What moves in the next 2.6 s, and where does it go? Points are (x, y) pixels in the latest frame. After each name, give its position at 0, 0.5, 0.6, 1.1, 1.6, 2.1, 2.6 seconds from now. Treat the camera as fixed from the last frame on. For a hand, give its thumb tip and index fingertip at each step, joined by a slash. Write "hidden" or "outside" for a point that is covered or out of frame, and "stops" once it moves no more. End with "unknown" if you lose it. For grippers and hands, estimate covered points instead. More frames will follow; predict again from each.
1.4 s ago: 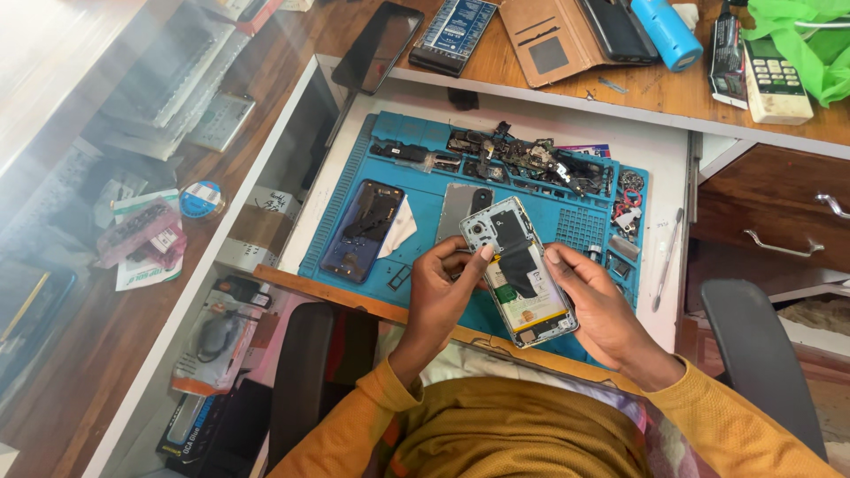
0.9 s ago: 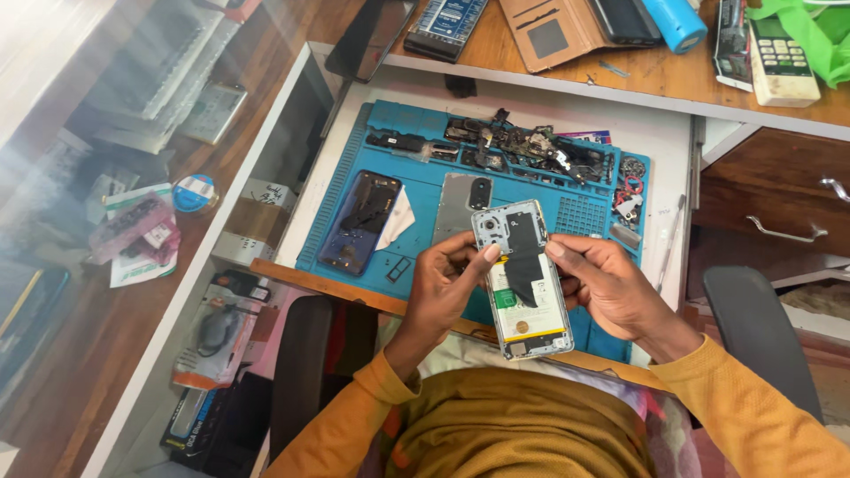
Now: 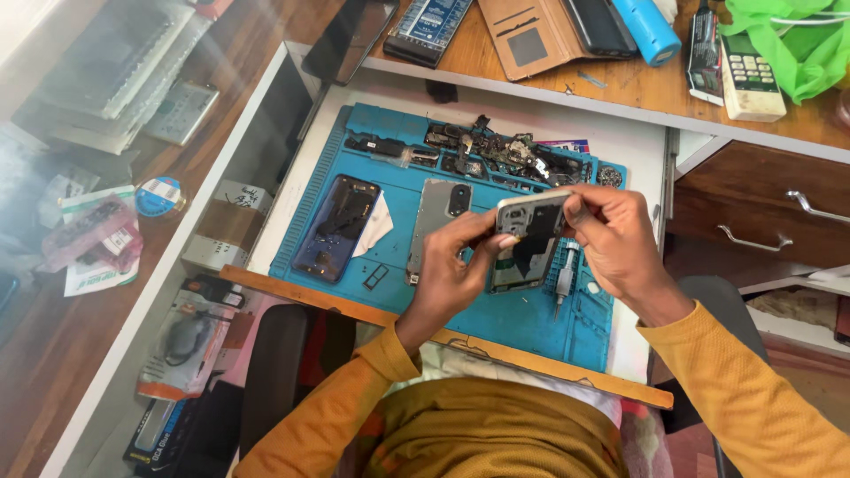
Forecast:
opened smartphone with exposed battery: (527, 240) (537, 240) (537, 241) (533, 242) (538, 219) (538, 227) (538, 214)
left hand: (510, 237)/(511, 210) (503, 256)/(502, 231) (501, 256)/(503, 230) (498, 257)/(498, 230) (506, 251)/(508, 224) (511, 257)/(514, 235) (503, 246)/(500, 218)
right hand: (567, 201)/(544, 197) (544, 244)/(533, 229) (542, 248)/(531, 231) (538, 236)/(528, 230) (583, 192)/(577, 189) (570, 197)/(558, 196) (582, 197)/(571, 190)

